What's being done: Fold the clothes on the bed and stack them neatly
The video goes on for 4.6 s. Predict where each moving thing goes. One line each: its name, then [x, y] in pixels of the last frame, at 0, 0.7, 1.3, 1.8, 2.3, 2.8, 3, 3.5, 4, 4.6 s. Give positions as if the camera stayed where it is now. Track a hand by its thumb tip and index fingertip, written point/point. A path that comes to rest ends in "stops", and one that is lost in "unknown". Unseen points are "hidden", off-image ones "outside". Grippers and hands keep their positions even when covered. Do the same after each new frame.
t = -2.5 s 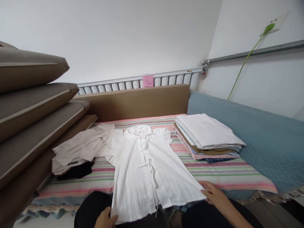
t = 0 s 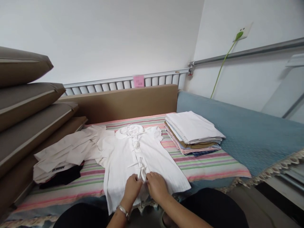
white short-sleeved blouse with ties: [140, 163] [139, 162] [138, 159] [136, 158] [133, 158] [134, 156] [135, 155] [137, 148] [136, 147] [135, 146]
left hand: [138, 180]/[139, 182] [138, 177]/[138, 179] [140, 177]/[141, 179] [136, 176]/[136, 172] [123, 165]/[122, 156] [123, 158]/[120, 152] [123, 159]/[120, 152] [122, 159]/[124, 152] stops
right hand: [149, 182]/[147, 180] [146, 178]/[145, 178] [144, 180]/[144, 181] [142, 161]/[140, 156] [135, 174]/[133, 163] [135, 175]/[133, 163] [135, 174]/[134, 164] [136, 130]/[135, 129] [137, 127]/[137, 126] [138, 123]/[138, 124]

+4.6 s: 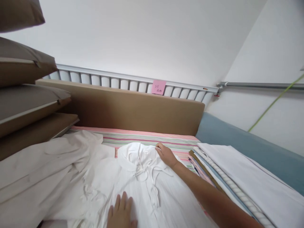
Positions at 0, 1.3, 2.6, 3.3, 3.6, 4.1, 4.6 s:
white short-sleeved blouse with ties: [150, 194] [148, 195] [150, 194] [148, 196] [154, 198] [156, 206] outside
left hand: [126, 223]/[130, 198] [127, 204]/[128, 193] [130, 147]/[125, 152] unknown
right hand: [156, 148]/[155, 149] [152, 152]/[150, 151] [153, 150]/[153, 151] [153, 150]/[153, 146] [175, 160]/[173, 154] [182, 161]/[180, 155] outside/[189, 221]

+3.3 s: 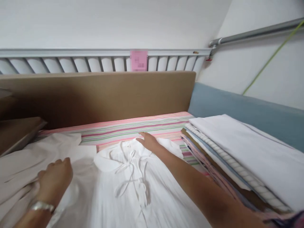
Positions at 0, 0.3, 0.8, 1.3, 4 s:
white short-sleeved blouse with ties: [139, 191] [145, 192] [148, 201] outside outside
right hand: [140, 139]/[141, 134] [166, 144]/[164, 137] [174, 143]/[172, 137] outside/[184, 210] outside

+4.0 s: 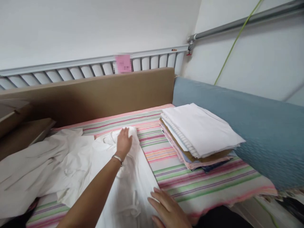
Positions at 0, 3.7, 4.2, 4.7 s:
white short-sleeved blouse with ties: [123, 181] [116, 188] [124, 182] [122, 195]
right hand: [154, 217]/[148, 204] [96, 154]/[96, 145] [91, 159]/[95, 149] [145, 184]/[142, 181]

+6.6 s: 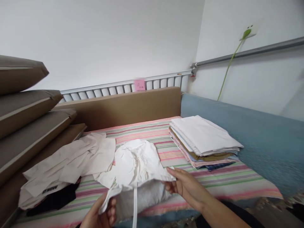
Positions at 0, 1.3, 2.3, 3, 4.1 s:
white short-sleeved blouse with ties: [137, 174] [136, 167] [145, 179] [144, 176] [146, 173]
right hand: [165, 168]/[165, 173] [145, 146]/[146, 144] [182, 185]/[172, 182] [175, 167]/[169, 163] [162, 165]/[162, 172]

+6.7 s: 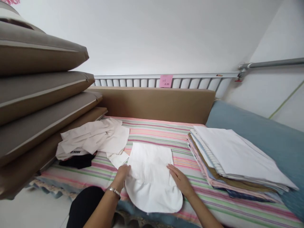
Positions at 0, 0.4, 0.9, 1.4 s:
white short-sleeved blouse with ties: [152, 176] [151, 176] [151, 173] [151, 169]
left hand: [130, 166]/[131, 170] [128, 167]/[127, 162] [127, 187]/[130, 186] [131, 169]/[130, 169]
right hand: [170, 171]/[166, 167] [173, 175]/[169, 169] [182, 199]/[173, 196] [174, 177]/[173, 174]

